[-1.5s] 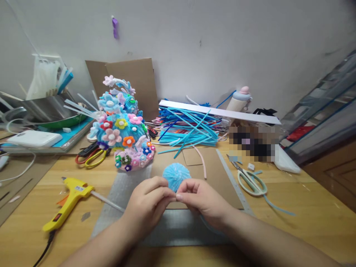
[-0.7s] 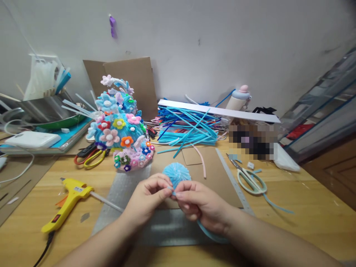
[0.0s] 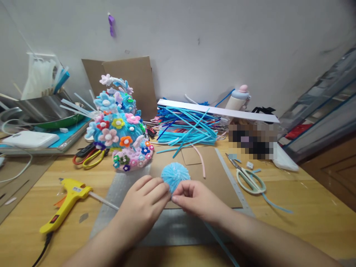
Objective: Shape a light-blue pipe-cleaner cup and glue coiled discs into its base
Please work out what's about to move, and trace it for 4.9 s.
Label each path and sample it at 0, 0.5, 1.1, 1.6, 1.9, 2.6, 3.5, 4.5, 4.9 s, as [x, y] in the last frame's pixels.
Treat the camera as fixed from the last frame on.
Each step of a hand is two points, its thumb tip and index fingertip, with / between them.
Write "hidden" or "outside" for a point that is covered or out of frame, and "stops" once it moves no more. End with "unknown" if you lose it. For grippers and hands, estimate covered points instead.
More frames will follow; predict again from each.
light-blue pipe cleaner: [210, 229] [212, 231] [197, 235] [201, 232] [208, 231] [200, 231] [198, 234] [209, 230] [196, 232]
left hand: [169, 198]/[171, 199] [170, 200]/[175, 199] [175, 200]/[176, 200] [170, 193]/[173, 197] [170, 195]/[170, 200] [173, 197]/[174, 196] [174, 190]/[172, 191] [169, 197]/[176, 195] [176, 199]/[178, 198]

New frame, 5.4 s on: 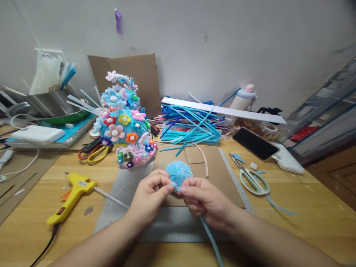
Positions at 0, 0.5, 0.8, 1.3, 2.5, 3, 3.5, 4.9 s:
light-blue pipe cleaner: [206, 228] [211, 228] [215, 231] [213, 233] [210, 207] [220, 204] [222, 177] [218, 180]
left hand: [176, 184]/[174, 191] [173, 194]/[175, 198] [173, 194]/[176, 197] [174, 194]/[177, 197] [169, 179]/[168, 189] [178, 187]/[174, 198] [181, 196]/[175, 204] [179, 192]/[176, 199]
right hand: [180, 189]/[185, 195] [173, 195]/[181, 197] [175, 197]/[177, 199] [176, 201]/[175, 198] [190, 180]/[184, 190] [180, 194]/[180, 193] [179, 198]/[180, 201] [179, 193]/[180, 197]

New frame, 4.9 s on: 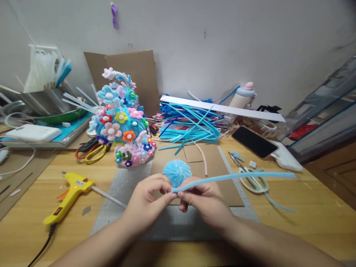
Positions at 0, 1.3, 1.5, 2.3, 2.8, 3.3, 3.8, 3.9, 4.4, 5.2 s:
light-blue pipe cleaner: [217, 179] [179, 198] [179, 194] [185, 209] [196, 201] [187, 181] [178, 184] [176, 185] [177, 193] [178, 193]
left hand: [177, 191]/[174, 199] [174, 197]/[177, 200] [176, 196]/[176, 202] [177, 186]/[173, 191] [174, 182]/[172, 191] [179, 190]/[175, 197] [183, 196]/[177, 200] [182, 196]/[177, 202] [176, 201]/[174, 207] [173, 195]/[173, 199]
right hand: [177, 193]/[178, 197] [178, 201]/[184, 203] [179, 196]/[184, 198] [178, 187]/[179, 191] [177, 196]/[177, 196] [180, 187]/[181, 188] [179, 188]/[181, 188] [178, 189]/[180, 191] [178, 200]/[183, 202] [177, 191]/[182, 195]

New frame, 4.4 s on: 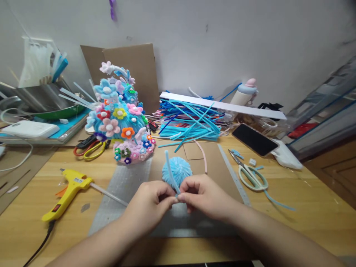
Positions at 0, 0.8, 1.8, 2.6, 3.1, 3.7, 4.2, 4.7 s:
left hand: [176, 198]/[174, 204] [173, 192]/[172, 196] [173, 180]/[173, 186] [180, 187]/[178, 192] [184, 196]/[180, 200] [179, 190]/[175, 195] [177, 195]/[173, 203] [172, 187]/[172, 176]
right hand: [177, 197]/[183, 199] [176, 189]/[182, 192] [180, 200]/[173, 199] [186, 183]/[187, 185] [179, 188]/[185, 188] [177, 186]/[179, 186] [178, 192]/[180, 192] [177, 197]/[180, 202]

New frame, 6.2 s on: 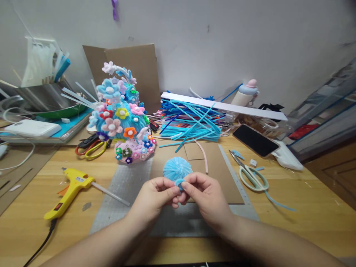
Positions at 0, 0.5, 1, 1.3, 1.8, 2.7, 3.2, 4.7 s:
light-blue pipe cleaner: [180, 183] [179, 182] [176, 195] [177, 195] [177, 190] [181, 190] [182, 193] [185, 220]
left hand: [184, 188]/[177, 192] [181, 187]/[177, 194] [173, 194]/[171, 202] [174, 195]/[174, 200] [178, 190]/[178, 188] [168, 196]/[181, 186] [178, 197]/[186, 190] [182, 227]/[186, 231]
right hand: [181, 183]/[183, 189] [182, 186]/[182, 194] [181, 199]/[172, 197] [180, 197]/[177, 202] [177, 191]/[181, 194] [182, 192]/[184, 195] [187, 196]/[184, 199] [202, 232]/[184, 231]

